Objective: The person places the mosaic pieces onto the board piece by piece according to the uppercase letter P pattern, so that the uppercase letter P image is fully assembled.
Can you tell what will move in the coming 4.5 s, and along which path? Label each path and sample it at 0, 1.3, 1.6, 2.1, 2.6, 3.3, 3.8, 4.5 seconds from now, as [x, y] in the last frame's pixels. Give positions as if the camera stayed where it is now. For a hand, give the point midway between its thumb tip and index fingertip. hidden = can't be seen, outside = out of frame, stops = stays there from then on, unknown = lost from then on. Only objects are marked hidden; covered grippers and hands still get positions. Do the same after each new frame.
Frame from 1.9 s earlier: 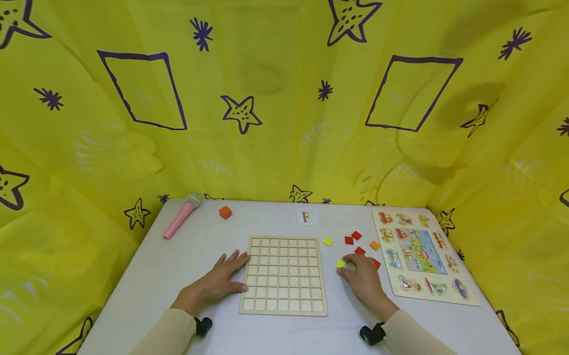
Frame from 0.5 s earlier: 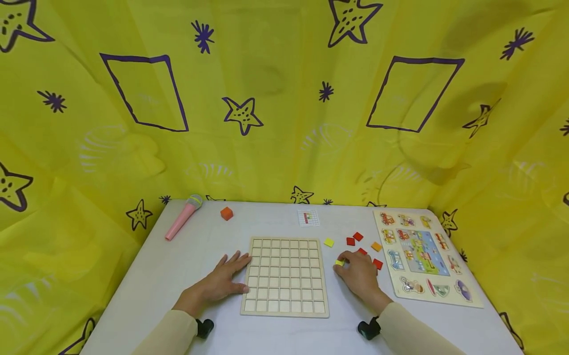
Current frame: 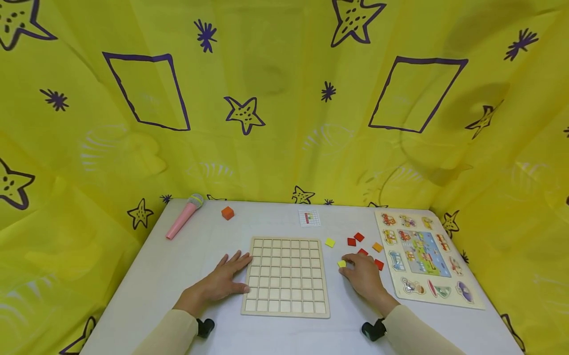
yellow mosaic tile: [341, 263] [340, 266] [340, 265] [338, 264] [338, 265] [337, 262] [325, 244] [305, 243]
right hand: [346, 265] [345, 264] [343, 267] [343, 266] [341, 267] [341, 263] [330, 245] [310, 245]

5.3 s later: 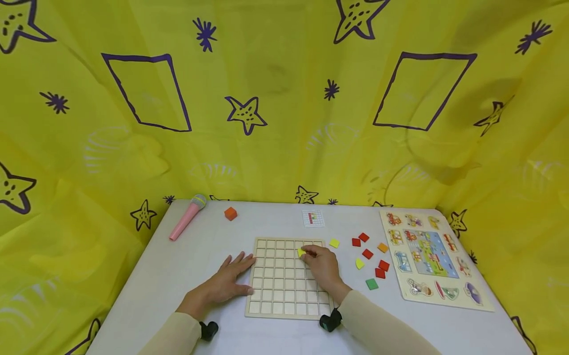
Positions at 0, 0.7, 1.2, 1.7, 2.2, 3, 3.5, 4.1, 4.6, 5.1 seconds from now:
right hand: [305, 254] [305, 256] [305, 256] [304, 256] [308, 250] [343, 242] [361, 239] [385, 238] [394, 242] [386, 248]

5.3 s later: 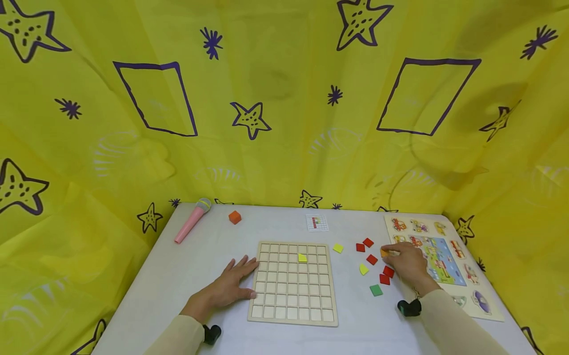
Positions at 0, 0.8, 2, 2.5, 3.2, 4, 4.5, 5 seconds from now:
orange mosaic tile: [385, 253] [385, 244] [327, 235] [305, 239] [295, 250] [293, 254] stops
right hand: [389, 255] [391, 247] [333, 237] [311, 240] [301, 251] [299, 255] stops

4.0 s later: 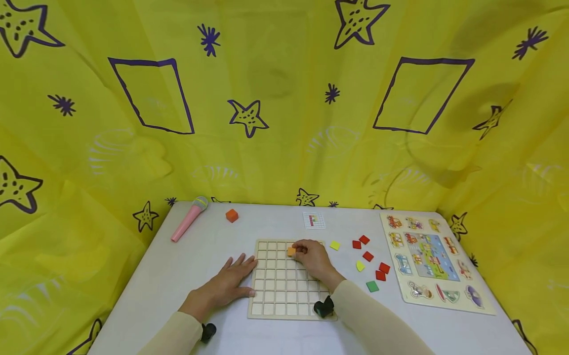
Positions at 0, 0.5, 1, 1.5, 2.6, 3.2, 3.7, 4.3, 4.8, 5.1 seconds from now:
red mosaic tile: [368, 255] [368, 255] [368, 255] [368, 255] [368, 255] [368, 255] [366, 256] [366, 252] [356, 241] [331, 240]
right hand: [297, 253] [295, 255] [295, 255] [295, 253] [365, 243] [373, 255] [371, 257] [373, 254] [362, 242] [337, 241]

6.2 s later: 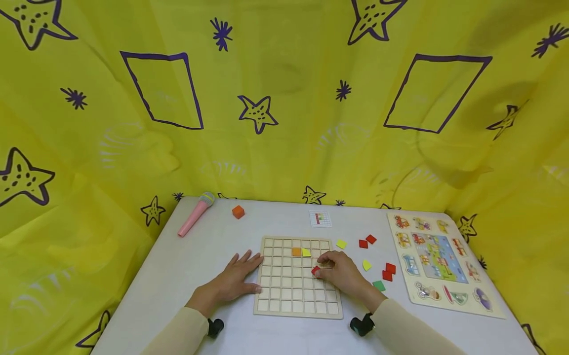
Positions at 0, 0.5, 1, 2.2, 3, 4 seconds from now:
red mosaic tile: [316, 270] [315, 270] [314, 271] [314, 271] [316, 267] [301, 243]
right hand: [320, 268] [320, 274] [317, 273] [317, 274] [317, 270] [305, 245]

